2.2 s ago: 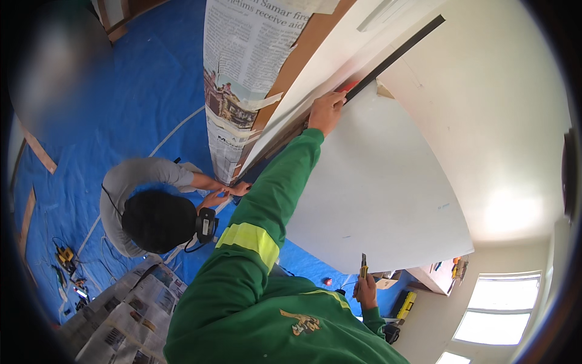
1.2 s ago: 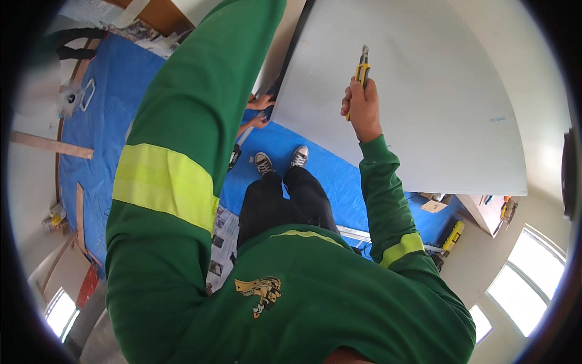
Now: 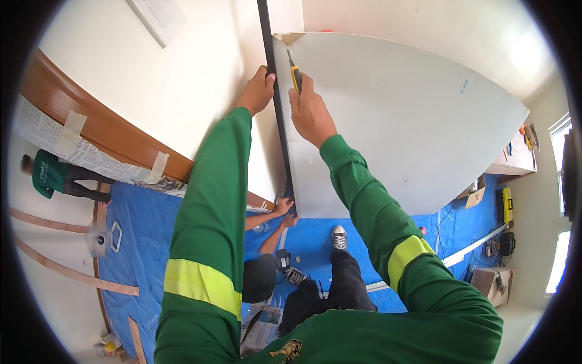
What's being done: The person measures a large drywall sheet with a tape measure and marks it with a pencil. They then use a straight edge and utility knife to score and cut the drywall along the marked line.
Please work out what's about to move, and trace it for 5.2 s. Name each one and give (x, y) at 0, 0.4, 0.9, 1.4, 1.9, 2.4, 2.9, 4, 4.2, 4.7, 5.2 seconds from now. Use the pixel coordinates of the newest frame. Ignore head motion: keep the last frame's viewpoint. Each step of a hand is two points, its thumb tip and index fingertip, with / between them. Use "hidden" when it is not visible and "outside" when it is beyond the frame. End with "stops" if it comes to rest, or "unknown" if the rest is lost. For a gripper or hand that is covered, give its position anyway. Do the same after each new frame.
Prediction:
yellow and black utility knife: (296, 75) (283, 58) (279, 60) (280, 60) (284, 57) (280, 66) (280, 73) (288, 84) (284, 78) (281, 80) (283, 95)
long black straight edge: (276, 96) (278, 97) (279, 104) (280, 110) (279, 106) (280, 120) (280, 124) (280, 118) (281, 122) (280, 125) (282, 134)
right hand: (294, 93)/(303, 81) (279, 73)/(287, 65) (274, 73)/(284, 66) (275, 76)/(284, 69) (278, 75)/(288, 67) (275, 79)/(283, 75) (276, 88)/(283, 82) (283, 100)/(291, 89) (280, 91)/(288, 83) (277, 91)/(285, 85) (280, 110)/(287, 103)

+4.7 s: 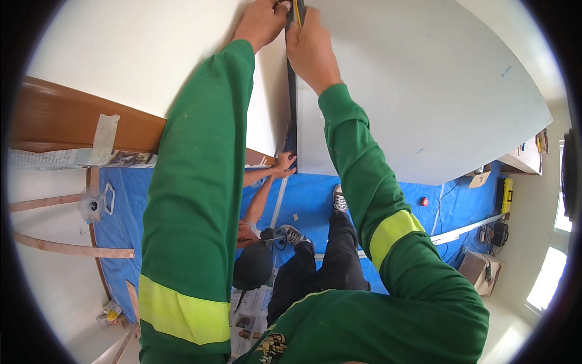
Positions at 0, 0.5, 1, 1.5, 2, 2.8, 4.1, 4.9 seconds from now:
yellow and black utility knife: (299, 13) (299, 32) (305, 29) outside (300, 2) (298, 63) outside (298, 68)
long black straight edge: (291, 69) (292, 81) (290, 57) (290, 62) (291, 61) (290, 63) (289, 54) (290, 59)
right hand: (292, 25)/(304, 20) (293, 50)/(303, 43) (298, 47)/(309, 38) (292, 14)/(302, 11) (293, 17)/(301, 16) (292, 78)/(300, 73) (291, 13)/(302, 12) (292, 82)/(301, 79)

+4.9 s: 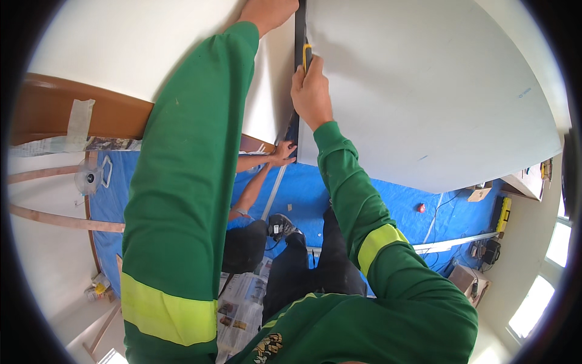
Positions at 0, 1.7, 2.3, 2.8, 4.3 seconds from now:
yellow and black utility knife: (307, 56) (308, 78) (304, 95) (303, 111) (302, 125)
long black straight edge: (299, 45) (300, 68) (299, 85) (297, 109) (296, 117)
left hand: outside (297, 87)/(296, 90) (297, 79)/(292, 82) (297, 78)/(289, 80) (294, 103)/(289, 100)
right hand: (299, 70)/(309, 67) (300, 91)/(308, 89) (297, 107)/(306, 105) (297, 124)/(304, 122) (298, 134)/(303, 129)

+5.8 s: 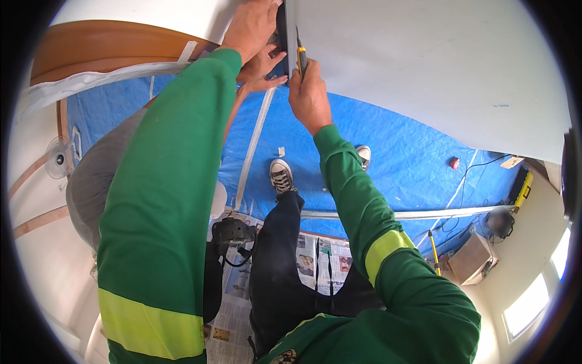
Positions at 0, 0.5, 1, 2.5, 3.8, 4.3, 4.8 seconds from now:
yellow and black utility knife: (301, 59) (295, 42) (293, 50) (294, 107) (289, 94) (287, 88) (287, 77)
long black straight edge: (282, 23) (283, 23) (282, 28) (280, 34) (284, 38) (284, 18) (283, 2)
left hand: (278, 2)/(270, 7) (280, 6)/(270, 15) (270, 23)/(269, 9) (272, 8)/(260, 13) (280, 31)/(274, 9) (289, 23)/(279, 11) (283, 13)/(280, 12)
right hand: (294, 72)/(303, 65) (287, 54)/(296, 47) (285, 58)/(293, 53) (295, 101)/(292, 102) (288, 87)/(287, 83) (287, 78)/(287, 76) (287, 68)/(284, 61)

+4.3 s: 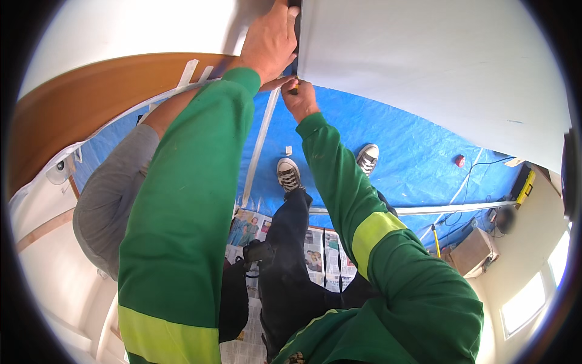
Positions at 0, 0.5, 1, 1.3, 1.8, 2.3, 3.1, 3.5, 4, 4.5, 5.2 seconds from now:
yellow and black utility knife: (295, 87) (297, 79) (298, 69) (301, 63) (304, 49) (444, 134) (495, 286) hidden hidden hidden hidden
long black straight edge: (296, 18) outside outside outside outside outside hidden hidden hidden hidden hidden
left hand: (302, 25)/(290, 10) (296, 13)/(291, 11) (294, 12)/(289, 12) (294, 13)/(289, 14) (299, 29)/(295, 16) (292, 23)/(285, 8) outside (540, 216)/(545, 190) unknown
right hand: (295, 77)/(295, 75) (296, 69)/(293, 61) (295, 58)/(295, 53) (297, 53)/(298, 49) (300, 43)/(297, 31) (468, 114)/(450, 75) (493, 289)/(495, 276) unknown

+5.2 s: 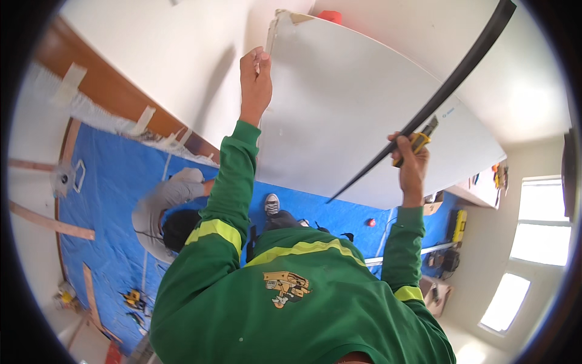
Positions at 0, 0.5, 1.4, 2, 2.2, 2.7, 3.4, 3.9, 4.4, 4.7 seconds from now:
yellow and black utility knife: (416, 144) (370, 109) (282, 78) (387, 63) (475, 121) (412, 147) (293, 69) (279, 51) (279, 34) (278, 36)
long black straight edge: (414, 126) (367, 96) (395, 163) (413, 193) (413, 91) (382, 83) (364, 72) stops
left hand: (265, 57)/(262, 51) (283, 62)/(266, 55) (371, 163)/(364, 144) (407, 204)/(417, 186) (415, 105)/(415, 93) (373, 85)/(371, 76) (279, 27)/(292, 28) (275, 16)/(288, 20) (283, 13)/(286, 18) (284, 14)/(287, 18)
right hand: (401, 139)/(401, 140) (354, 107)/(350, 111) (279, 67)/(273, 75) (399, 47)/(383, 45) (484, 110)/(478, 106) (419, 148)/(403, 139) (293, 60)/(285, 70) (277, 39)/(273, 52) (274, 33)/(271, 48) (275, 27)/(265, 44)

